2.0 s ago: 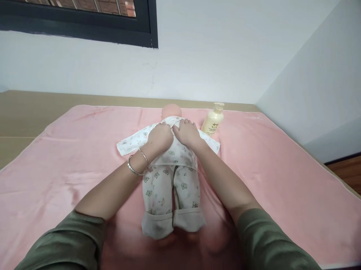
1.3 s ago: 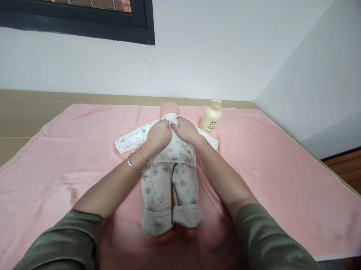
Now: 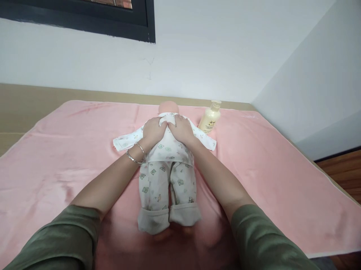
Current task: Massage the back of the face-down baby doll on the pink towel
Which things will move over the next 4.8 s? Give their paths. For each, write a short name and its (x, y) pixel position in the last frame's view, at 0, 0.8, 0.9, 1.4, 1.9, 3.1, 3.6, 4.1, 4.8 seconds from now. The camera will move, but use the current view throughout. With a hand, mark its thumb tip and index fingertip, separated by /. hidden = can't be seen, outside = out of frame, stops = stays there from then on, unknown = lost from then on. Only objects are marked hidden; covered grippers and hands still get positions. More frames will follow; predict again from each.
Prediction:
left hand: (165, 121)/(164, 122) (167, 123)/(166, 124) (166, 124)/(166, 125) (166, 125)/(164, 124) (163, 119)/(163, 126) (164, 121)/(164, 125) (165, 120)/(166, 124) (152, 113)/(155, 112) (152, 101)/(152, 105)
right hand: (169, 121)/(173, 117) (170, 120)/(174, 119) (169, 120)/(174, 119) (172, 119)/(175, 120) (171, 125)/(173, 122) (169, 125)/(171, 123) (170, 125)/(173, 119) (170, 118)/(172, 107) (161, 125)/(162, 114)

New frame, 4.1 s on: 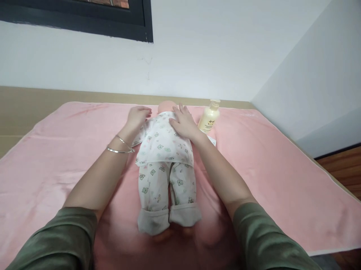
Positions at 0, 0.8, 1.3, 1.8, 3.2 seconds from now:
left hand: (151, 112)/(154, 111) (150, 101)/(151, 104) (167, 101)/(176, 109) unknown
right hand: (170, 118)/(172, 107) (161, 125)/(161, 114) (193, 101)/(191, 82) (205, 99)/(213, 90) (204, 105)/(206, 101)

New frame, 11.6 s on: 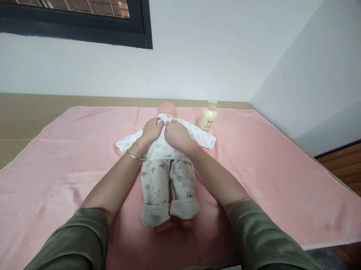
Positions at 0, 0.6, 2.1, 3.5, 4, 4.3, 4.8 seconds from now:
left hand: (161, 119)/(163, 121) (161, 120)/(162, 124) (167, 124)/(164, 119) (167, 125)/(164, 125) (166, 123)/(161, 123) (163, 121)/(161, 125) (162, 119)/(160, 123)

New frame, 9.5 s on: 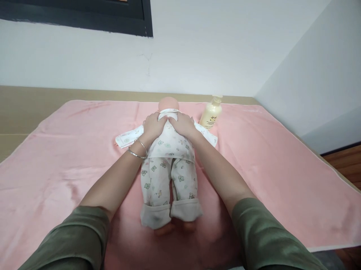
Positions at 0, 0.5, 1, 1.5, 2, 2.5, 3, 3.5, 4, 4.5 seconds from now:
left hand: (165, 115)/(164, 118) (164, 116)/(163, 117) (151, 96)/(155, 100) (139, 93)/(141, 96) (129, 85)/(131, 91) (128, 83)/(128, 91) (154, 99)/(153, 100) (196, 96)/(198, 95) (201, 77)/(206, 82) (191, 98)/(195, 102)
right hand: (169, 116)/(174, 113) (167, 117)/(173, 112) (164, 108)/(162, 101) (165, 118)/(164, 111) (163, 119)/(160, 110) (161, 121)/(161, 114) (226, 73)/(210, 81) (234, 82)/(236, 72) (208, 94)/(209, 90) (210, 95)/(210, 92)

